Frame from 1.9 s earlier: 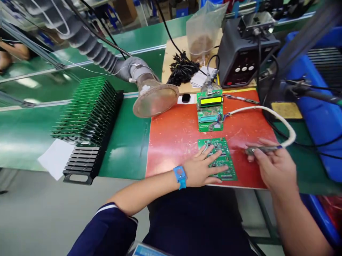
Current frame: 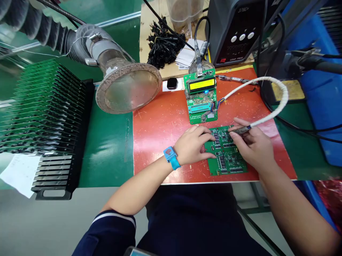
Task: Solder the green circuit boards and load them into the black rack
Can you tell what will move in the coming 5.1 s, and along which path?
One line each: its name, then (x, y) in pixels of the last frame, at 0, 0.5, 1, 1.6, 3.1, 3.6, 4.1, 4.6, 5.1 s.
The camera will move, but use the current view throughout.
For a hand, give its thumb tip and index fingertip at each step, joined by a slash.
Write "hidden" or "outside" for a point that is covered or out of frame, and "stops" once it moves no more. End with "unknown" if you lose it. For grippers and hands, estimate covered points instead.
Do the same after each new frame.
green circuit board: (226, 151) (221, 152) (226, 152) (225, 152) (223, 148) (217, 146) (212, 143) (217, 148) (221, 150)
probe with white-wrapped cable: (240, 130) (238, 129) (239, 129) (241, 131) (247, 158) (234, 151) (239, 152) (242, 154) (246, 158)
left hand: (215, 158)/(215, 140) (212, 148)/(211, 147) (218, 149)/(214, 146) (222, 179)/(217, 163) (221, 176)/(216, 162) unknown
right hand: (230, 135)/(233, 120) (236, 131)/(229, 119) (234, 132)/(228, 123) (231, 135)/(231, 125) (240, 160)/(237, 148) (227, 155)/(228, 148) (232, 157)/(232, 147) (238, 159)/(236, 148) (238, 160)/(236, 151)

